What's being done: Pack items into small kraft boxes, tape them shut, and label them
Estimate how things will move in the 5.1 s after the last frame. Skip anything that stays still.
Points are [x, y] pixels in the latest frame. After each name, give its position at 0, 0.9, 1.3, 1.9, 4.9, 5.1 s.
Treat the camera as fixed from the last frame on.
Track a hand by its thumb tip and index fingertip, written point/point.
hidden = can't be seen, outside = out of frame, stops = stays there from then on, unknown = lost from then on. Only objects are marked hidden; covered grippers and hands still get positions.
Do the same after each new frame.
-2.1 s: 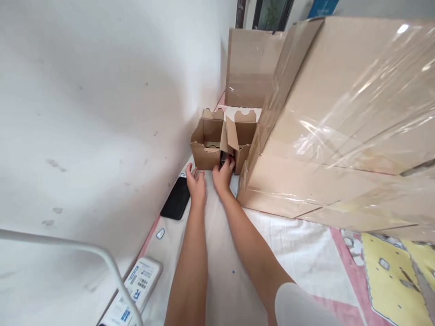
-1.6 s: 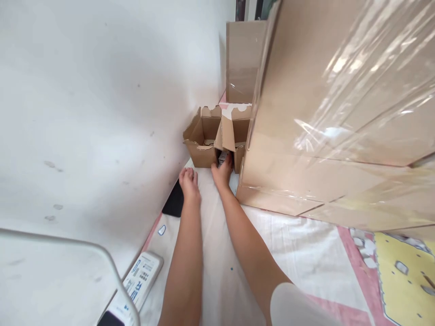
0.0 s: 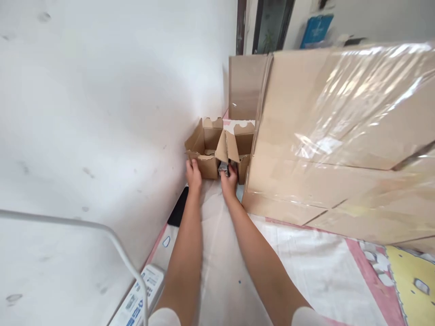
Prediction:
small kraft cardboard box: [205, 152] [206, 198] [192, 226] [198, 291] outside hidden
small green and white carton: [224, 168] [231, 205] [225, 233] outside outside outside
left hand: [193, 158]/[195, 160] [185, 197]/[189, 192] [179, 233]/[173, 220] [154, 293]/[167, 270] unknown
right hand: [222, 170]/[225, 162] [214, 221]/[220, 201] [225, 239]/[223, 215] outside/[332, 309] outside outside

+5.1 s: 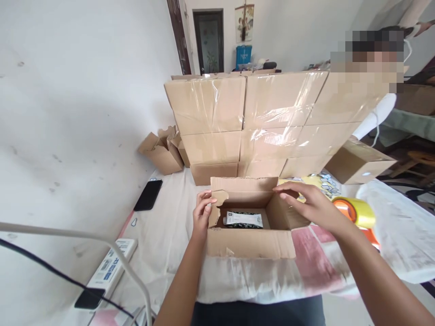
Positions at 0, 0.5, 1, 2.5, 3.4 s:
left hand: [209, 205]/[215, 201] [209, 205]/[215, 202] [211, 205]/[215, 204] [210, 207]/[216, 205] [212, 214]/[217, 206]
right hand: [281, 194]/[274, 191] [312, 209]/[285, 200] [280, 217]/[274, 198] [296, 230]/[281, 202] [274, 221]/[273, 194]

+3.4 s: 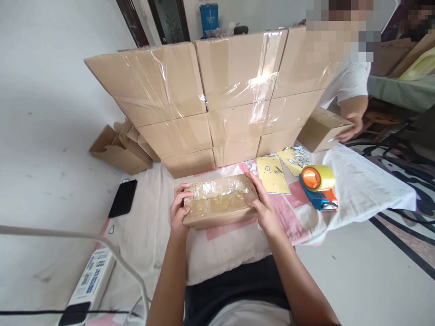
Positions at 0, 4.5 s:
small kraft cardboard box: [220, 201] [229, 204]
left hand: [188, 206]/[193, 197] [314, 215]/[306, 198]

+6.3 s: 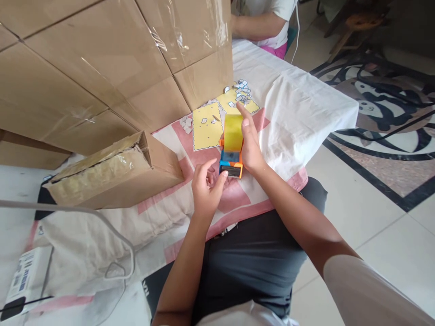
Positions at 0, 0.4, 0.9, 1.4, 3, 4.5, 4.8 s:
blue and orange tape dispenser with yellow roll: [232, 144] [229, 148] [226, 152] [225, 155] [225, 155] [214, 154] [209, 158]
left hand: [224, 171]/[218, 160] [224, 178]/[225, 174] [224, 181]/[227, 179] [223, 183]/[226, 180] [218, 188]/[213, 181] [210, 200]/[213, 208] [205, 204]/[203, 210]

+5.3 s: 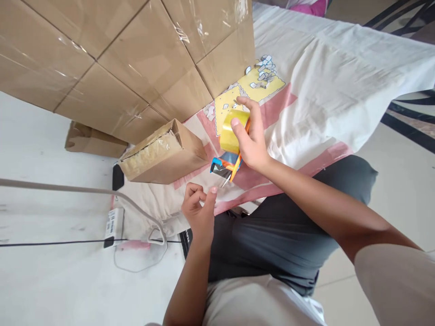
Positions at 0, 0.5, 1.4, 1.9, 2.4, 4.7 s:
blue and orange tape dispenser with yellow roll: [230, 144] [233, 149] [234, 150] [234, 160] [233, 161] [249, 110]
strip of clear tape: [220, 184] [222, 188] [223, 186] [229, 193] [229, 193] [179, 208]
left hand: [212, 187]/[211, 206] [226, 186]/[220, 203] [224, 185]/[224, 198] [229, 188]/[229, 203] [235, 192]/[228, 207] [180, 202]/[189, 193]
right hand: [233, 122]/[234, 99] [236, 124]/[228, 111] [238, 119]/[234, 118] [233, 125]/[236, 130] [233, 119]/[232, 131] [163, 209]/[164, 213]

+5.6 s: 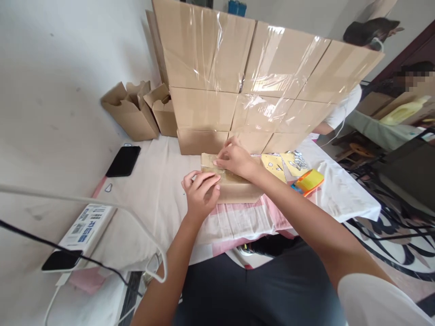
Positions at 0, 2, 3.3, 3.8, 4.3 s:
small kraft cardboard box: [231, 179] [212, 178] hidden hidden [206, 177]
left hand: [216, 185]/[220, 181] [191, 172]/[194, 170] unknown
right hand: [215, 157]/[218, 151] [314, 162]/[319, 165] [299, 162]/[296, 159] [290, 166]/[287, 163] [315, 153]/[317, 154]

